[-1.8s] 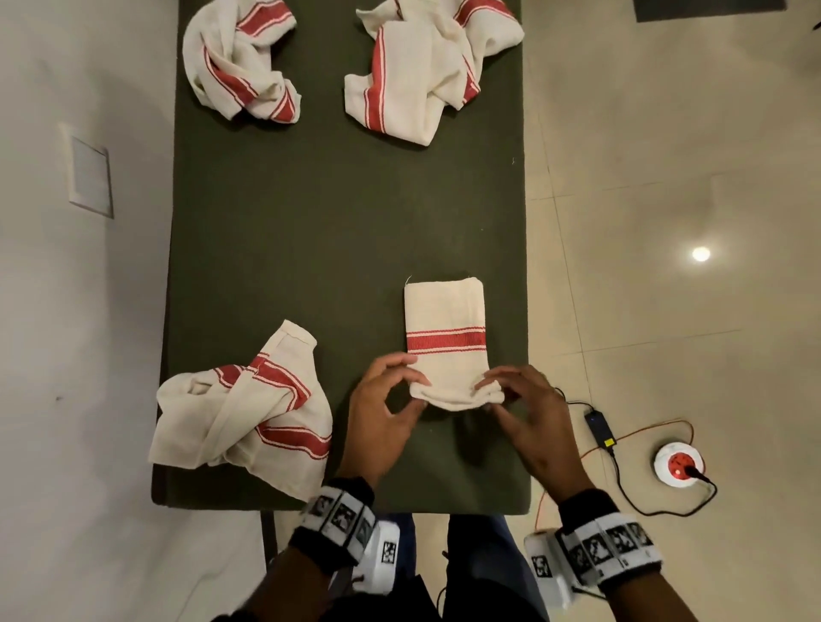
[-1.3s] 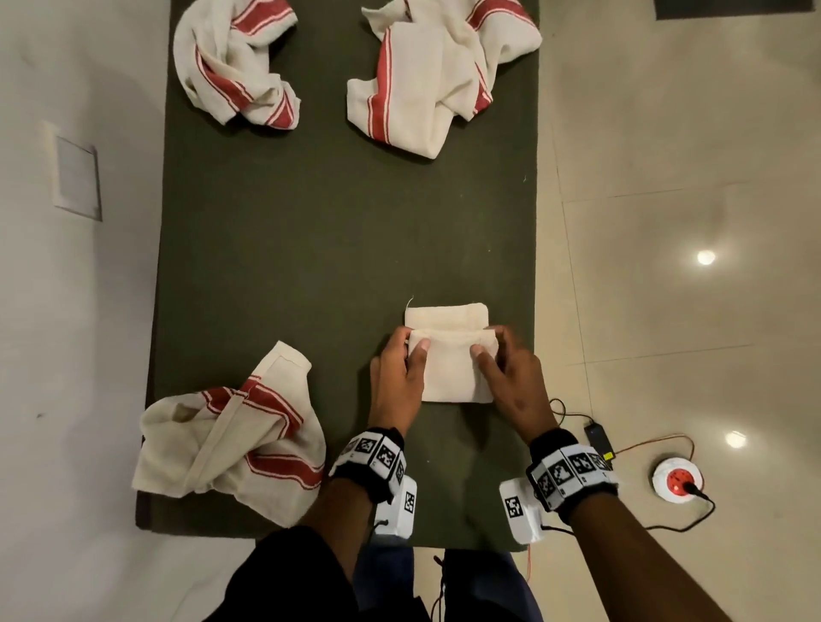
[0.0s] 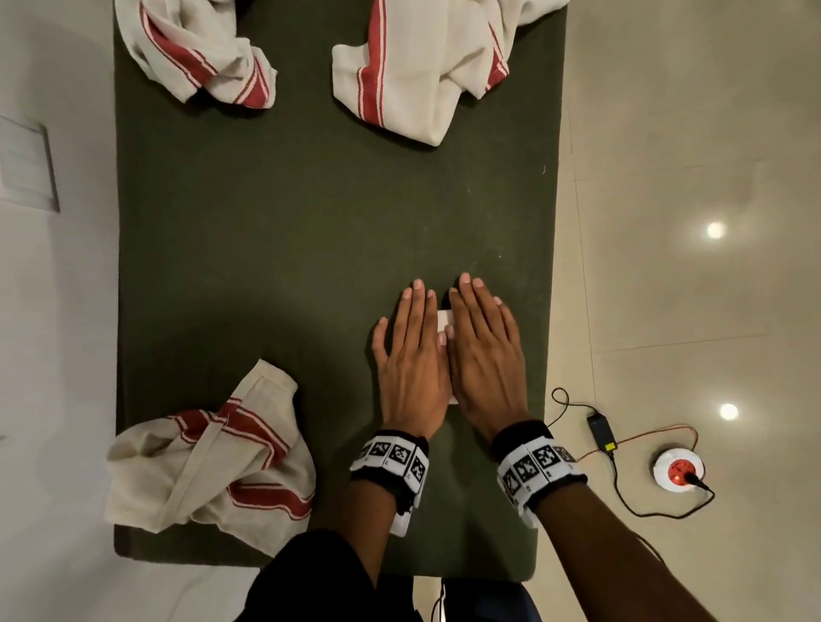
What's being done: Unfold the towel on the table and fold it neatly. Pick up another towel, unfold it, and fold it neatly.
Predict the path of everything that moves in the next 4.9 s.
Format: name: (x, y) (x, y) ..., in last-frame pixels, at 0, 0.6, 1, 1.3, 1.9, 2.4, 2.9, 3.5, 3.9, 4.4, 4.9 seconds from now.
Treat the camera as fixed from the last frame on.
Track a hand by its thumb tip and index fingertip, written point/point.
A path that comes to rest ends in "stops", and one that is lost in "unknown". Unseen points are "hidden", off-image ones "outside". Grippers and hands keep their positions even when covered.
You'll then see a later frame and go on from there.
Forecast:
white towel with red stripes: (449, 354) (449, 354) (449, 354) (449, 354) (477, 420) (478, 499) (470, 514) stops
white towel with red stripes: (221, 462) (221, 462) (221, 462) (221, 462) (221, 462) (221, 462) (221, 462) (212, 482) outside outside outside
left hand: (438, 334)/(426, 296) (439, 334)/(422, 292) (429, 367)/(402, 316) (439, 375)/(412, 323) (439, 440)/(427, 437) (418, 540)/(409, 518) (223, 614)/(224, 573) (194, 599)/(223, 563) outside unknown
right hand: (453, 328)/(461, 292) (454, 327)/(461, 284) (480, 351)/(496, 300) (475, 357)/(493, 310) (498, 458)/(517, 456) (493, 522)/(527, 515) outside/(405, 616) (255, 617)/(274, 549) outside unknown

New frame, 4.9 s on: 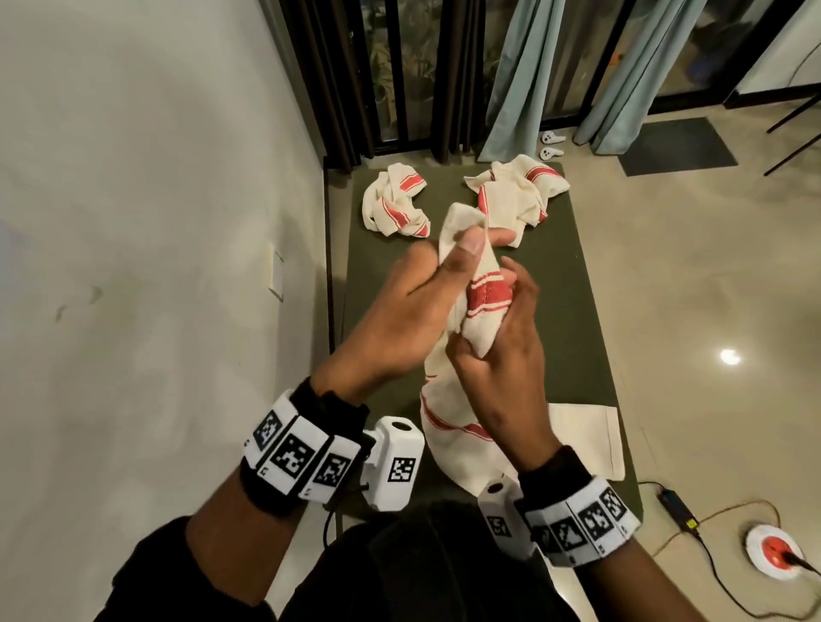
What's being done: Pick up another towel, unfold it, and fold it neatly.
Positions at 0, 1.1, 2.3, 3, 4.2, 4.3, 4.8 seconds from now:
white towel with red stripes: (464, 359) (416, 340) (426, 278) (449, 341) stops
left hand: (472, 232)/(511, 239) (378, 249)/(385, 277) (258, 118)/(261, 143) (326, 405)/(340, 400) (351, 301)/(355, 302) (351, 291)/(351, 289) (363, 298)/(370, 277)
right hand: (454, 338)/(505, 265) (434, 402)/(447, 359) (643, 217)/(610, 214) (567, 420)/(551, 390) (583, 324)/(577, 331) (576, 310)/(575, 321) (566, 306)/(561, 296)

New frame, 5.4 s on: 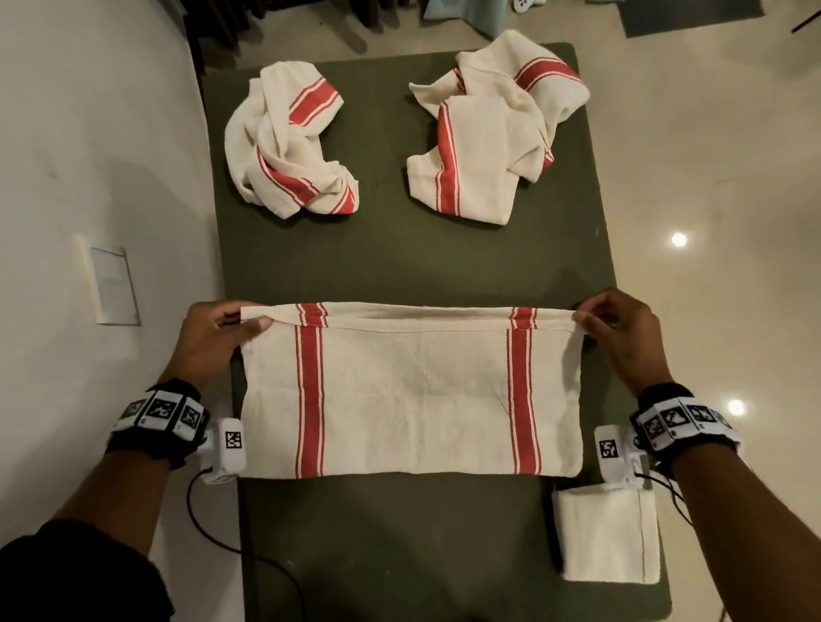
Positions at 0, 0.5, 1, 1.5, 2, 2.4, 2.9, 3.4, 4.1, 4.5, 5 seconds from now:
white towel with red stripes: (412, 395) (413, 391) (412, 391) (416, 385) (416, 381) (415, 381) (415, 380) (416, 382) (416, 374) (415, 373) (412, 369)
left hand: (267, 322)/(269, 310) (269, 319)/(271, 311) (258, 321)/(262, 310) (268, 312)/(261, 306) (264, 311)/(263, 299) (262, 307)/(261, 302) (271, 317)/(265, 311) (265, 308)/(260, 306) (263, 298)/(261, 295) (262, 314)/(239, 293) (255, 451)/(241, 449)
right hand: (578, 313)/(583, 313) (575, 330)/(570, 322) (570, 328)/(578, 325) (575, 309)/(584, 316) (587, 305)/(589, 308) (577, 317)/(578, 314) (566, 321)/(572, 321) (577, 317)/(578, 315) (580, 305)/(574, 301) (600, 328)/(608, 312) (569, 454)/(583, 452)

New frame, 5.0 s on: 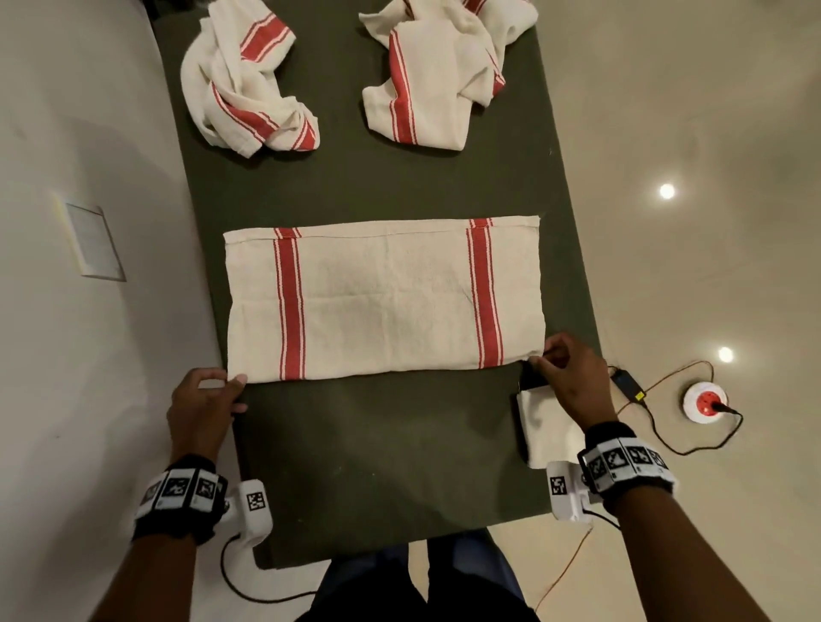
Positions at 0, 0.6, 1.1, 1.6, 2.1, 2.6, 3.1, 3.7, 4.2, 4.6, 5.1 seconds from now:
white towel with red stripes: (385, 299) (386, 298) (391, 299) (390, 303) (391, 303) (393, 303) (379, 300) (382, 299) (386, 300) (416, 301) (410, 296)
left hand: (242, 374)/(228, 375) (230, 376)/(230, 375) (238, 372)/(235, 379) (257, 259)/(255, 227) (256, 234)/(260, 231) (255, 232)/(256, 216) (504, 399)/(528, 346) (535, 352)/(554, 344) (549, 359)/(554, 359) (587, 376)/(592, 364) (477, 351)/(471, 336)
right hand: (530, 359)/(542, 356) (542, 370)/(556, 371) (544, 357)/(557, 352) (531, 241)/(527, 226) (538, 225)/(530, 219) (529, 224)/(532, 216) (536, 354)/(555, 352) (540, 220)/(536, 212) (537, 218)/(539, 218) (572, 222)/(569, 222) (542, 203)/(530, 197)

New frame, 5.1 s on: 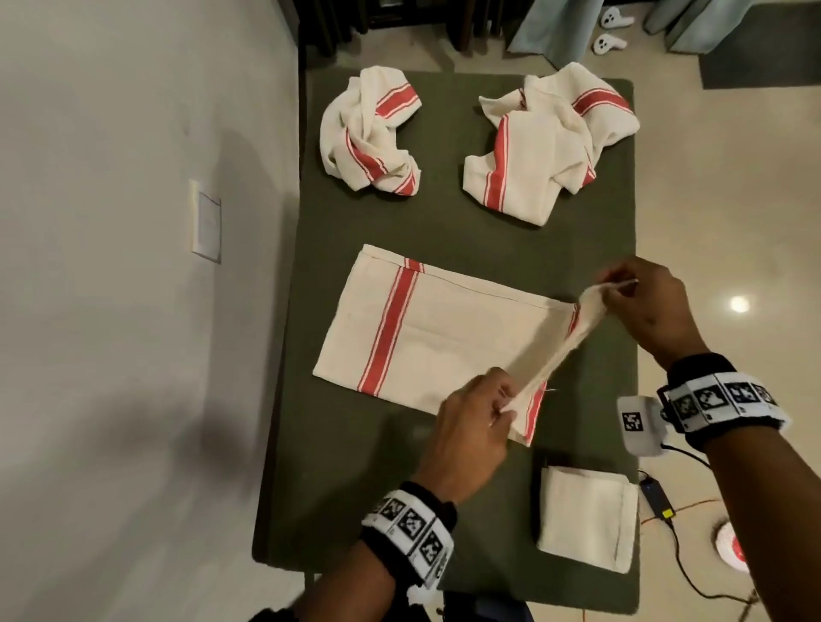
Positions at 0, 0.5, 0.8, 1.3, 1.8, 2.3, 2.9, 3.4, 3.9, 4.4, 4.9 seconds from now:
white towel with red stripes: (462, 344) (398, 331) (392, 331) (387, 331) (391, 330) (399, 327) (403, 349) (400, 426) (401, 468) (392, 450) (400, 420)
left hand: (517, 414)/(515, 398) (341, 374)/(339, 363) (322, 374)/(321, 364) (316, 371)/(315, 365) (316, 366)/(312, 363) (322, 371)/(313, 370) (323, 408)/(315, 401) (316, 504)/(321, 500) (312, 571)/(324, 549) (313, 492)/(311, 483) (332, 394)/(341, 388)
right hand: (608, 293)/(598, 285) (397, 241)/(405, 245) (385, 253)/(370, 255) (364, 246)/(367, 248) (384, 245)/(389, 234) (431, 401)/(457, 397) (466, 442)/(460, 427) (473, 510)/(465, 512) (486, 564)/(470, 558) (477, 493)/(480, 501) (474, 394)/(468, 393)

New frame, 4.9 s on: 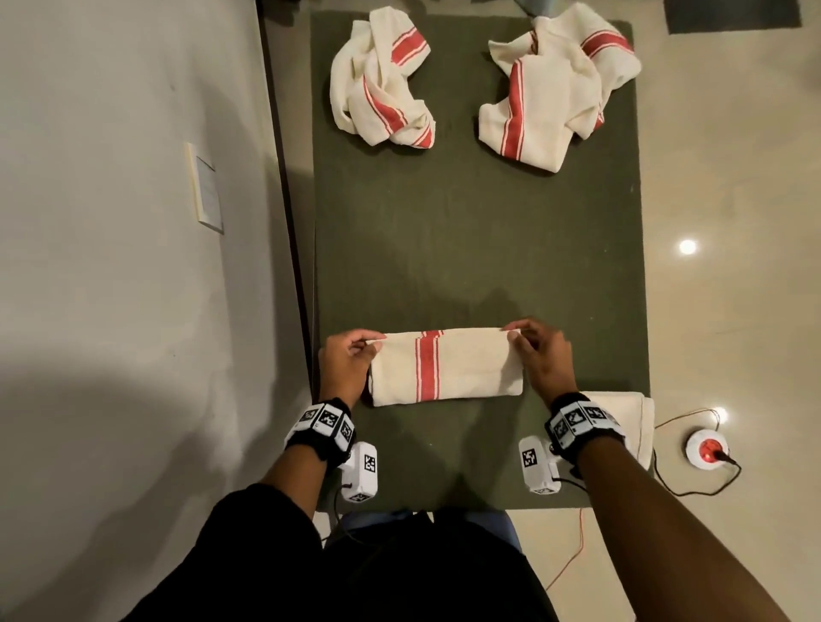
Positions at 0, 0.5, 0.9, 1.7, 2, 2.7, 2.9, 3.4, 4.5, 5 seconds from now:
white towel with red stripes: (446, 365) (446, 363) (444, 362) (444, 362) (444, 362) (444, 362) (444, 362) (442, 365) (476, 388) (474, 387)
left hand: (376, 349)/(386, 342) (371, 345)/(382, 340) (435, 370)/(418, 325) (434, 359)/(412, 322) (441, 352)/(425, 314) (402, 352)/(381, 317) (405, 351)/(380, 315) (460, 425)/(465, 435) (452, 456)/(446, 440) (447, 453)/(442, 440)
right hand: (513, 334)/(506, 334) (507, 329)/(510, 331) (481, 371)/(474, 342) (462, 364)/(474, 326) (464, 352)/(472, 315) (476, 343)/(492, 306) (483, 339)/(493, 305) (493, 347)/(492, 338) (519, 419)/(524, 418) (524, 434)/(522, 426)

